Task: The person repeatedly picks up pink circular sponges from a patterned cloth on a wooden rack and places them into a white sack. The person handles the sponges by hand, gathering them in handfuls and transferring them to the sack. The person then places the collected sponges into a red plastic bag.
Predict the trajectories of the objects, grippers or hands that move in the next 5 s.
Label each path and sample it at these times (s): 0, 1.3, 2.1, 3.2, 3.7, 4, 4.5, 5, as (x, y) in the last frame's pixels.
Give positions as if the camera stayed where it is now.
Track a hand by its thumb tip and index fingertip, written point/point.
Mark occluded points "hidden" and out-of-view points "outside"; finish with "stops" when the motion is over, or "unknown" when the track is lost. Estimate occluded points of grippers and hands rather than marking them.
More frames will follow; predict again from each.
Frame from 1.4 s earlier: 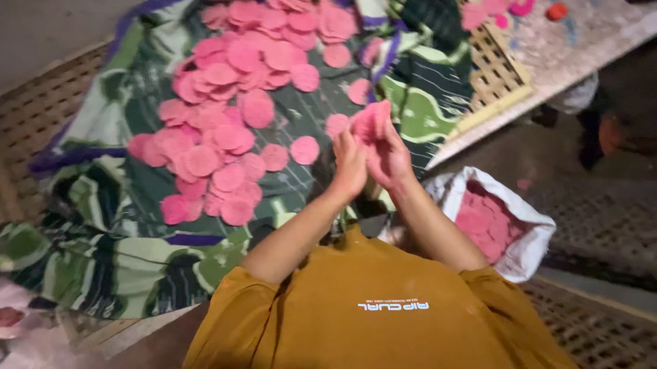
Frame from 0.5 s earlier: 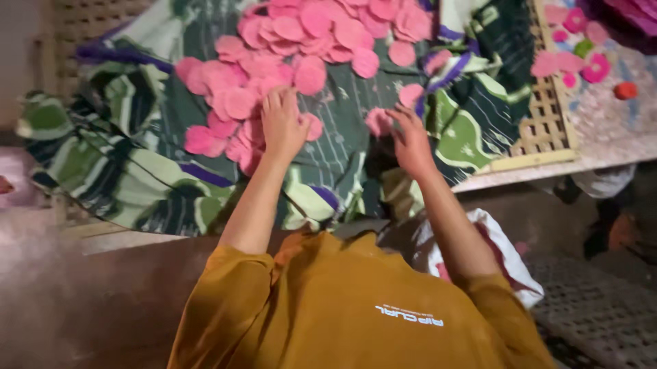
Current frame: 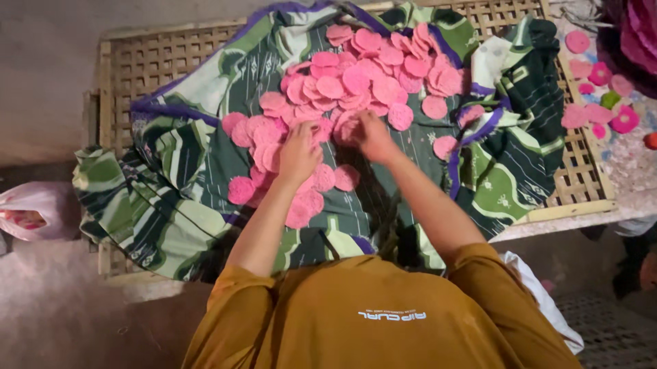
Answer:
green patterned cloth: (328, 154) (328, 154) (326, 149) (430, 116) (370, 128) (350, 128) (367, 139) (367, 139)
handful of pink sponges: hidden hidden hidden hidden hidden hidden (377, 88) (434, 125)
handful of pink sponges: hidden hidden hidden hidden hidden hidden (294, 79) (311, 106)
left hand: (316, 146)/(315, 125) (407, 169)/(404, 146) (131, 208)/(75, 221) (457, 5)/outside outside (283, 56)/(275, 38) (312, 83)/(300, 61) (317, 111)/(304, 91)
right hand: (355, 139)/(355, 119) (524, 224)/(525, 216) (489, 92)/(546, 83) outside (652, 40)/(637, 18) unknown

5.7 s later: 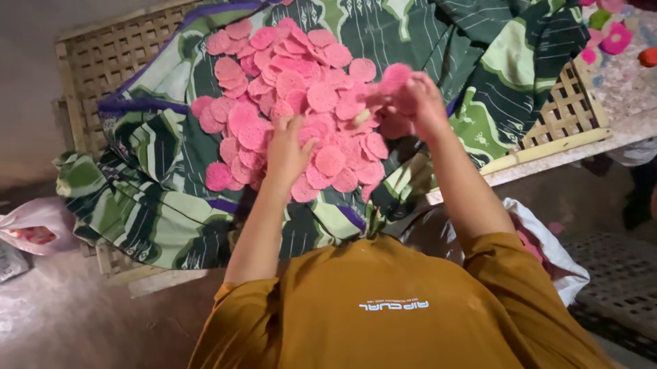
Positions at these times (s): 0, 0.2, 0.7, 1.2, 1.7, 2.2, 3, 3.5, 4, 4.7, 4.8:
handful of pink sponges: (398, 88) (430, 104) (484, 214) (523, 308) (526, 255) hidden hidden hidden hidden hidden hidden
handful of pink sponges: (311, 129) (292, 124) (417, 175) (512, 284) hidden hidden hidden hidden hidden hidden hidden
small tan disc: (360, 119) (360, 119) (360, 119) (360, 119) (348, 133) (336, 147) (406, 210) (456, 255) (520, 296) stops
handful of pink sponges: hidden hidden hidden hidden hidden (356, 115) (432, 167) (514, 288) (484, 284) hidden hidden
handful of pink sponges: hidden hidden hidden hidden hidden hidden (338, 153) (465, 242) (472, 260) hidden hidden
left hand: (314, 141)/(301, 120) (293, 127)/(277, 111) (402, 158)/(419, 152) (515, 265)/(521, 272) (398, 153)/(403, 129) (320, 142)/(334, 128) (344, 163)/(341, 143) (460, 223)/(482, 227) (481, 242)/(480, 236) (360, 187)/(343, 148) (355, 182)/(346, 151)
right hand: (408, 80)/(404, 75) (446, 94)/(431, 90) (511, 210)/(495, 203) (545, 302)/(542, 295) (521, 252)/(524, 242) (362, 125)/(346, 112) (461, 169)/(449, 173) (539, 294)/(525, 269) (529, 279)/(515, 273) (383, 164)/(382, 133) (382, 154)/(380, 133)

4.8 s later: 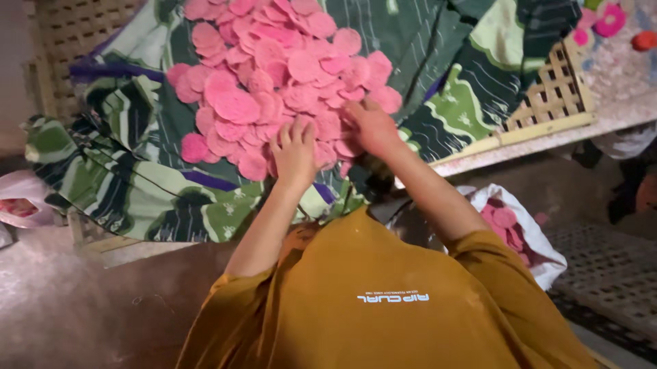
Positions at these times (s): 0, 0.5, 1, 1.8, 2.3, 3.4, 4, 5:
handful of pink sponges: (351, 123) (349, 153) (402, 161) (467, 267) hidden hidden hidden hidden
handful of pink sponges: (303, 131) (289, 136) (300, 121) (446, 240) hidden hidden hidden hidden
handful of pink sponges: hidden hidden hidden hidden hidden (410, 86) (474, 180) hidden
handful of pink sponges: hidden hidden hidden hidden hidden (349, 76) (448, 169) hidden
left hand: (319, 159)/(310, 126) (297, 146)/(296, 130) (315, 128)/(308, 121) (452, 219)/(454, 224) (365, 121)/(361, 101) (349, 86)/(358, 63) (443, 179)/(447, 158) (327, 117)/(321, 89)
right hand: (348, 130)/(346, 107) (350, 155)/(355, 132) (414, 160)/(400, 154) (497, 258)/(478, 250) (433, 143)/(438, 126) (416, 85)/(413, 82) (478, 182)/(474, 171) (388, 117)/(389, 97)

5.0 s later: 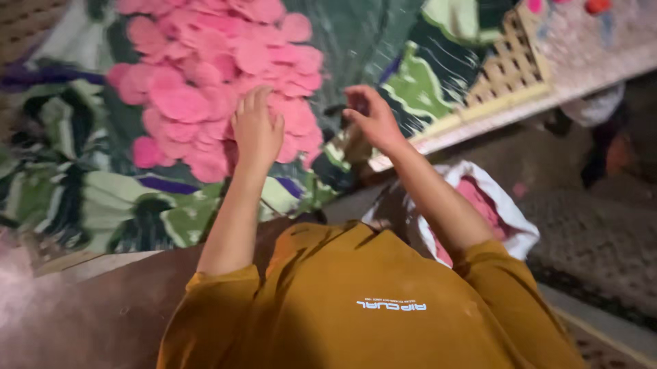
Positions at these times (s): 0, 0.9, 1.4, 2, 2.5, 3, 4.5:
handful of pink sponges: hidden (335, 105) (415, 132) (409, 96) (404, 117) (485, 238) hidden
handful of pink sponges: (269, 105) (239, 88) (348, 112) (362, 134) (380, 148) (423, 231) hidden
left hand: (285, 116)/(274, 86) (233, 89)/(233, 79) (337, 100)/(346, 92) (353, 129)/(363, 120) (384, 131)/(389, 110) (424, 219)/(433, 215) (269, 106)/(270, 92)
right hand: (351, 113)/(350, 91) (349, 111)/(343, 96) (429, 139)/(429, 119) (418, 96)/(412, 85) (422, 122)/(418, 108) (485, 234)/(486, 227) (358, 122)/(352, 108)

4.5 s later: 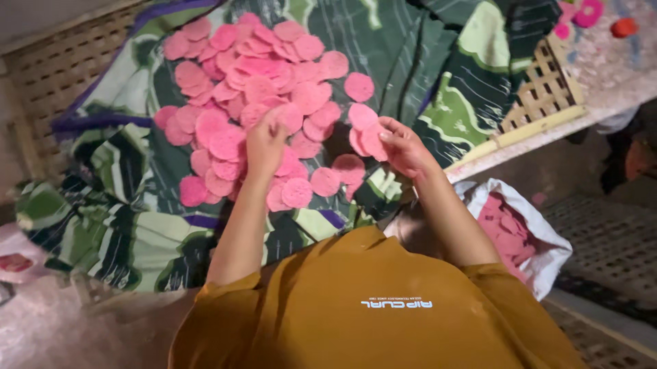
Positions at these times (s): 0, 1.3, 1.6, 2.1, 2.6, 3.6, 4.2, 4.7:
handful of pink sponges: (349, 169) (349, 169) (354, 167) (369, 161) (372, 113) (535, 248) hidden hidden
handful of pink sponges: hidden hidden (310, 143) (313, 127) (324, 131) (486, 226) hidden hidden
left hand: (289, 123)/(288, 109) (421, 165)/(425, 146) (320, 156)/(312, 127) (322, 144)/(324, 133) (311, 126)/(314, 121) (491, 214)/(486, 213) (439, 189)/(439, 170) (337, 192)/(331, 177)
right hand: (380, 133)/(372, 119) (482, 168)/(481, 153) (352, 179)/(355, 148) (365, 174)/(368, 156) (371, 115)/(371, 103) (527, 245)/(535, 239) (479, 193)/(474, 180) (382, 196)/(377, 187)

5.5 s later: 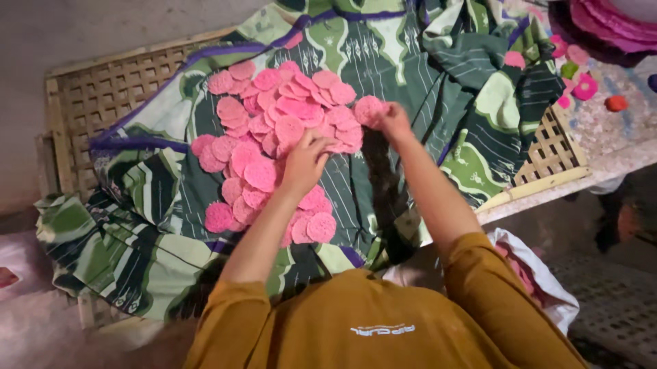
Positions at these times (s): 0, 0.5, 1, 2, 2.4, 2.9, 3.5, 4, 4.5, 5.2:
handful of pink sponges: (371, 112) (438, 159) (539, 273) hidden hidden hidden hidden hidden hidden hidden
handful of pink sponges: (323, 138) (401, 162) (524, 258) hidden hidden hidden hidden hidden hidden hidden
handful of pink sponges: hidden hidden hidden (356, 140) (372, 137) (406, 164) (519, 288) (475, 287) hidden hidden
handful of pink sponges: hidden hidden hidden (293, 148) (294, 131) (310, 135) (466, 287) (454, 280) (311, 206) (263, 184)
left hand: (326, 155)/(331, 143) (398, 163)/(400, 147) (510, 248)/(508, 232) (302, 163)/(286, 138) (304, 143)/(293, 115) (306, 125)/(308, 117) (470, 290)/(476, 283) (462, 283)/(462, 269) (317, 210)/(307, 188) (259, 195)/(250, 171)
right hand: (376, 113)/(378, 105) (456, 162)/(440, 151) (553, 266)/(542, 261) (349, 155)/(357, 137) (371, 143)/(372, 135) (428, 167)/(416, 149) (526, 295)/(527, 279) (500, 285)/(496, 277) (418, 188)/(417, 178) (317, 165)/(321, 146)

